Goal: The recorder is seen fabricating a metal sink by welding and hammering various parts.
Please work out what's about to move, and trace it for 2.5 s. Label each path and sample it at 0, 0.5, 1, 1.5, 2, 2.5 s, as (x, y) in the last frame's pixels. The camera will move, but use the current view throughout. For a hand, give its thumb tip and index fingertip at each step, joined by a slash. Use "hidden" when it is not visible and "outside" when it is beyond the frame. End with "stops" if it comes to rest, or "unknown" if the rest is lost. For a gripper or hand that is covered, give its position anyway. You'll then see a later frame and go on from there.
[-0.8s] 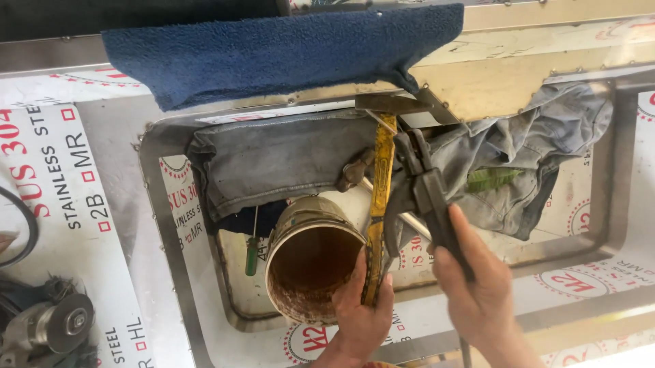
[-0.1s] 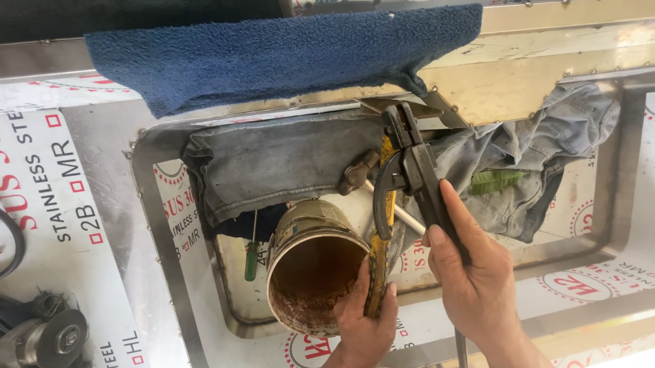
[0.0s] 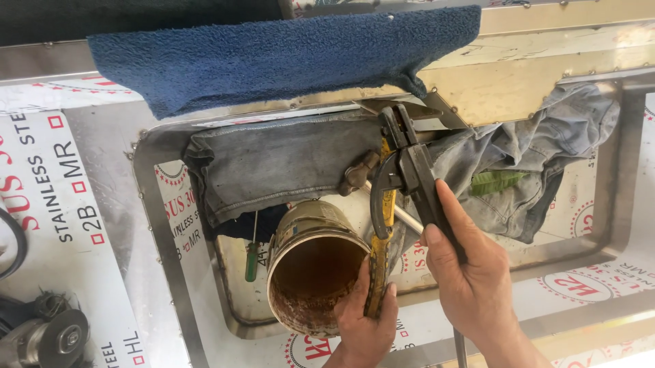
yellow-handled hammer: (388, 204) (387, 206) (387, 205) (389, 207) (387, 198) (394, 178)
black welding electrode holder: (418, 179) (417, 179) (417, 179) (423, 180) (451, 206) (437, 222)
left hand: (391, 289)/(367, 258) (391, 289)/(366, 258) (391, 288)/(366, 258) (388, 297)/(369, 256) (393, 280)/(371, 250) (397, 258)/(376, 228)
right hand: (433, 234)/(445, 186) (429, 232)/(443, 186) (429, 233)/(442, 185) (435, 237)/(446, 188) (463, 261)/(477, 217) (431, 258)/(451, 229)

